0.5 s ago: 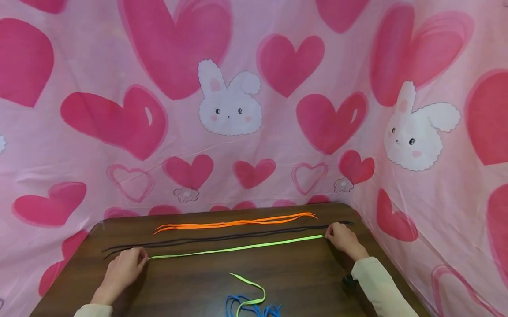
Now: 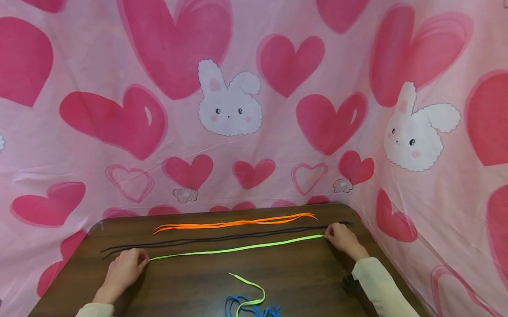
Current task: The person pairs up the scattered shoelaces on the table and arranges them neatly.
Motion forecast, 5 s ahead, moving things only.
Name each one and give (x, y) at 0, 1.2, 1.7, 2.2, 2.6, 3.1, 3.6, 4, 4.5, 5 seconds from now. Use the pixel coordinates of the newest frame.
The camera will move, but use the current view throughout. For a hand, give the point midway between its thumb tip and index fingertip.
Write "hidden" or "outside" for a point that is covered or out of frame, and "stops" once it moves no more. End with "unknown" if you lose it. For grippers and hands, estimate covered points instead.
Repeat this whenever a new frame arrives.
neon green shoelace: (254, 302) (254, 302) (253, 304) (243, 301) (251, 298) (254, 298) (255, 292) (257, 291) (253, 279) (241, 274)
left hand: (144, 264) (179, 264) (234, 278) (234, 281) (231, 277) (225, 270) (217, 258) (201, 245) (181, 233) (164, 226)
right hand: (328, 240) (299, 244) (252, 298) (236, 287) (231, 276) (238, 269) (239, 267) (237, 279) (235, 282) (241, 290)

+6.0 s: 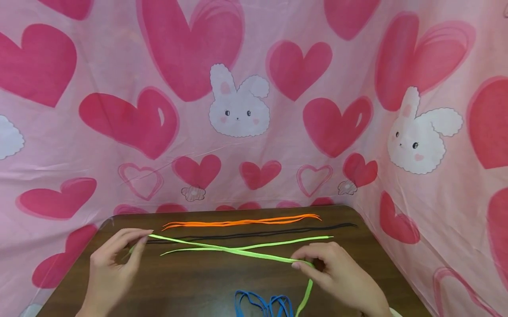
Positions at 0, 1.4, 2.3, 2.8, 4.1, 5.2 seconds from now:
neon green shoelace: (258, 255) (238, 256) (240, 255) (244, 256) (246, 257) (247, 251)
left hand: (145, 237) (128, 249) (127, 256) (133, 266) (148, 272) (153, 265)
right hand: (292, 271) (340, 267) (350, 259) (351, 259) (344, 250) (340, 243)

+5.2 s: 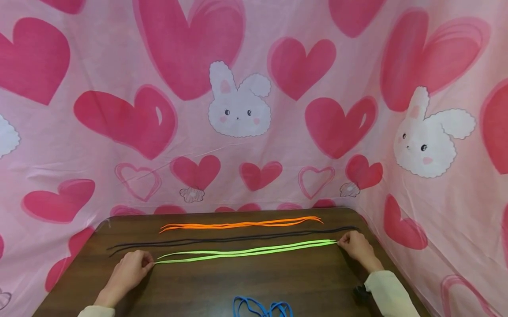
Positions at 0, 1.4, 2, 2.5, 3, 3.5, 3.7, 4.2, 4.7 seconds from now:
blue shoelace: (278, 305) (278, 305) (251, 306) (245, 313) (242, 309) (249, 299) (250, 298) (256, 290) (251, 281)
left hand: (149, 269) (224, 278) (243, 312) (243, 314) (242, 307) (232, 298) (229, 295) (223, 290) (213, 283)
right hand: (343, 247) (285, 252) (252, 315) outside outside (250, 308) (253, 308) (264, 300) (278, 293)

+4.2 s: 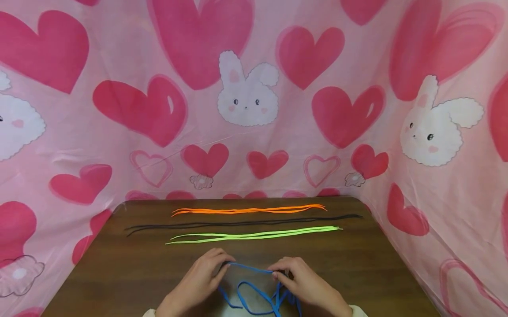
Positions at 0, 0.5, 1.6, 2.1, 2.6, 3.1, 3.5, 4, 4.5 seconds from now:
blue shoelace: (262, 270) (258, 263) (253, 259) (253, 257) (254, 257) (253, 253) stops
left hand: (232, 268) (223, 262) (192, 256) (178, 254) (169, 253) (166, 253) (162, 254) (162, 259) (160, 255)
right hand: (269, 278) (282, 272) (308, 268) (325, 264) (335, 262) (339, 256) (342, 251) (343, 254) (344, 249)

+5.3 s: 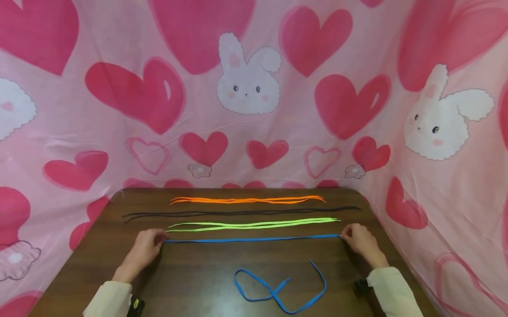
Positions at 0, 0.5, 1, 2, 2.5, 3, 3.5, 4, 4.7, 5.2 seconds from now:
blue shoelace: (274, 295) (274, 295) (274, 295) (260, 293) (250, 273) (250, 260) (251, 254) (250, 250) stops
left hand: (160, 243) (162, 245) (175, 241) (241, 272) (240, 262) (237, 251) (234, 247) (223, 247) (210, 246) (197, 247)
right hand: (345, 239) (347, 240) (336, 233) (254, 291) (253, 285) (255, 271) (261, 266) (272, 264) (289, 258) (299, 256)

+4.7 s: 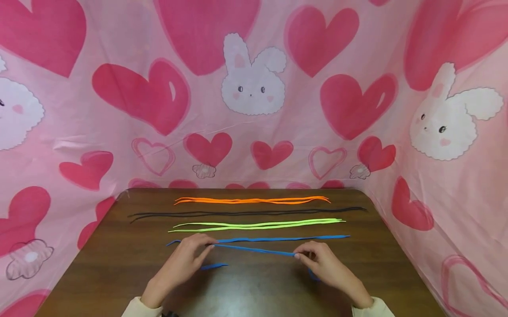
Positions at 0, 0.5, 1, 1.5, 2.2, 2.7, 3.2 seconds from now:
left hand: (215, 249) (203, 250) (188, 248) (176, 245) (166, 245) (163, 250) (162, 251)
right hand: (295, 260) (305, 258) (320, 256) (332, 255) (347, 254) (351, 251) (353, 248)

